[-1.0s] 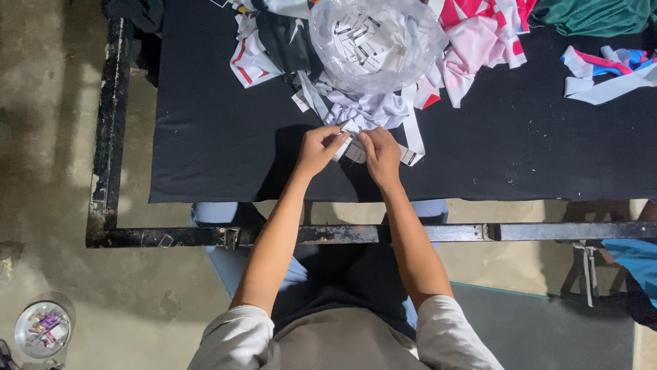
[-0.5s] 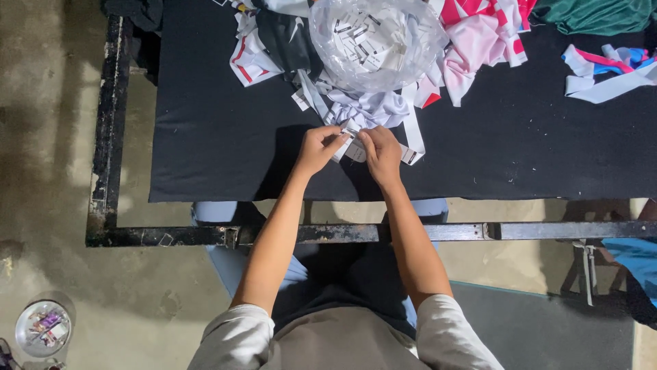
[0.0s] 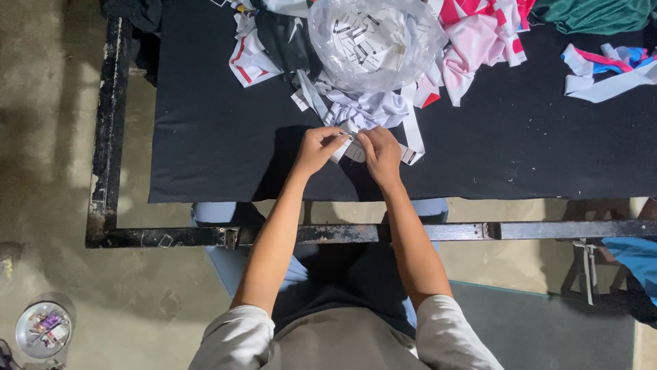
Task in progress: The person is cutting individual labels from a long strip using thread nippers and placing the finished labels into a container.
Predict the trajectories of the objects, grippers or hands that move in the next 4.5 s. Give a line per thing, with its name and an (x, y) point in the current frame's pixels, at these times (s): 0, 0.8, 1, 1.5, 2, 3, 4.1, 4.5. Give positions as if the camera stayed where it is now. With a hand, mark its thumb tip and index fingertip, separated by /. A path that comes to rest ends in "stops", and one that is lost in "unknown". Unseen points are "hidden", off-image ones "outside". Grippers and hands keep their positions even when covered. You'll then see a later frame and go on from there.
long white printed label strip: (352, 147) (351, 147) (351, 147) (355, 148) (350, 149) (361, 145) stops
dark metal thread nippers: hidden hidden hidden hidden (369, 140) (400, 119) (379, 157) (380, 155)
left hand: (350, 137)/(349, 135) (347, 137)/(342, 147) (348, 138)/(344, 147) (350, 138)/(345, 146) (350, 138)/(345, 148) (346, 141)/(342, 144) (346, 146)/(355, 133) (343, 150)/(354, 136)
right hand: (359, 133)/(357, 138) (357, 133)/(355, 140) (356, 133)/(354, 140) (373, 127)/(362, 138) (356, 140)/(359, 144) (389, 113)/(395, 125) (369, 149)/(370, 147) (372, 145)/(374, 141)

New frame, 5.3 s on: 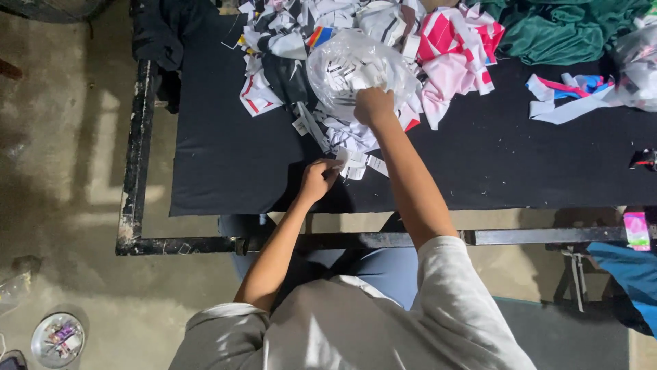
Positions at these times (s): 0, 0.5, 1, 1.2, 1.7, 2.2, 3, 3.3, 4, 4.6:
long white printed label strip: (355, 164) (354, 165) (355, 165) (353, 164) (353, 165) (354, 164) (348, 162) (347, 159) (341, 164) (339, 164)
dark metal thread nippers: hidden hidden (343, 98) (345, 96) (352, 91) (358, 85) (377, 152) (373, 154) (370, 161) hidden
left hand: (341, 168)/(344, 164) (339, 167)/(343, 167) (338, 170)/(338, 175) (338, 170)/(341, 170) (336, 167)/(342, 163) (336, 166)/(342, 162) (328, 164)/(343, 140) (346, 170)/(347, 142) (339, 161)/(334, 156) (336, 160)/(335, 167)
right hand: (363, 110)/(362, 107) (356, 83)/(350, 82) (358, 94)/(352, 91) (368, 83)/(363, 76) (363, 95)/(353, 87) (357, 86)/(351, 77) (357, 148)/(350, 154) (348, 150)/(349, 152) (348, 164)/(350, 164) (367, 156)/(350, 155)

